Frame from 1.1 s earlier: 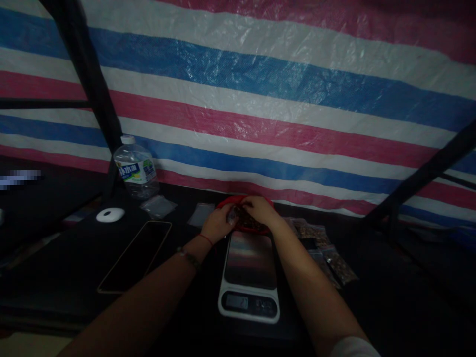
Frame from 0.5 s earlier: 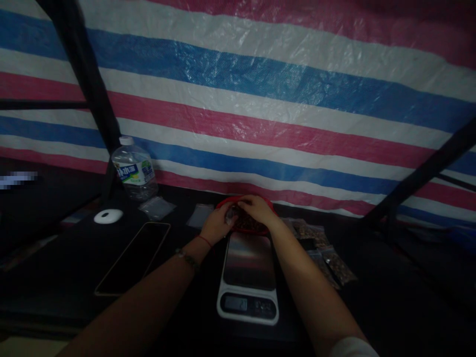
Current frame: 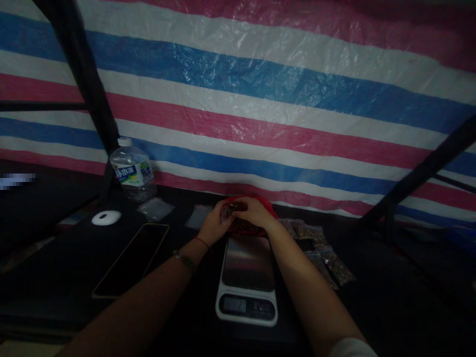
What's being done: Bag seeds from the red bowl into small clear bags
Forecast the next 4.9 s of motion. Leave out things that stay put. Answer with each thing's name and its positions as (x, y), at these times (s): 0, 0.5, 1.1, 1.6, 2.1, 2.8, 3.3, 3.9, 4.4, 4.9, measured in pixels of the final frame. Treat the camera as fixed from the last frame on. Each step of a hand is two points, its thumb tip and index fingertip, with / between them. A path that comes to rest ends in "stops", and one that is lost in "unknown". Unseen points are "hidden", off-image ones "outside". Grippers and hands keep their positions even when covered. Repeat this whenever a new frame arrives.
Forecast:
small clear plastic bag: (226, 212) (226, 213) (220, 220) (229, 228) (227, 220) (234, 215) (244, 209) (241, 216) (228, 215) (230, 219)
small metal cup: (237, 207) (237, 206) (243, 208) (251, 242) (250, 253) stops
left hand: (235, 214)/(230, 203) (233, 215)/(231, 200) (228, 220)/(230, 214) (236, 234)/(239, 230) (236, 227)/(235, 211) (238, 224)/(232, 203) (231, 214)/(227, 200) (239, 229)/(241, 204) (234, 222)/(231, 206) (237, 226)/(236, 212)
right hand: (235, 214)/(228, 204) (236, 212)/(228, 202) (242, 214)/(237, 206) (252, 249)/(251, 237) (270, 231)/(264, 224) (242, 214)/(237, 214) (255, 215)/(251, 209) (241, 222)/(240, 207) (251, 222)/(245, 224) (254, 224)/(249, 225)

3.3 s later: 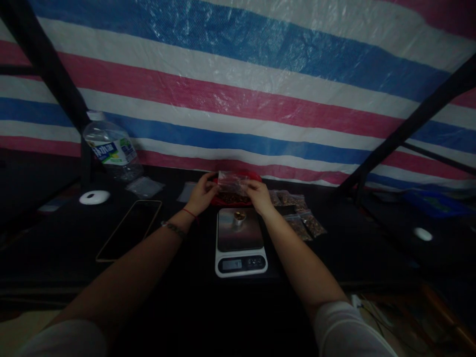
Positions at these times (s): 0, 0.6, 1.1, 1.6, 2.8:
small clear plastic bag: (231, 182) (228, 188) (216, 189) (219, 192) (218, 192)
left hand: (219, 187)/(215, 175) (227, 200)/(228, 177) (222, 194)/(219, 180) (226, 198)/(225, 186) (224, 196)/(225, 182)
right hand: (242, 187)/(239, 182) (229, 194)/(227, 180) (239, 195)/(234, 196) (242, 196)/(237, 198) (239, 213)/(232, 217)

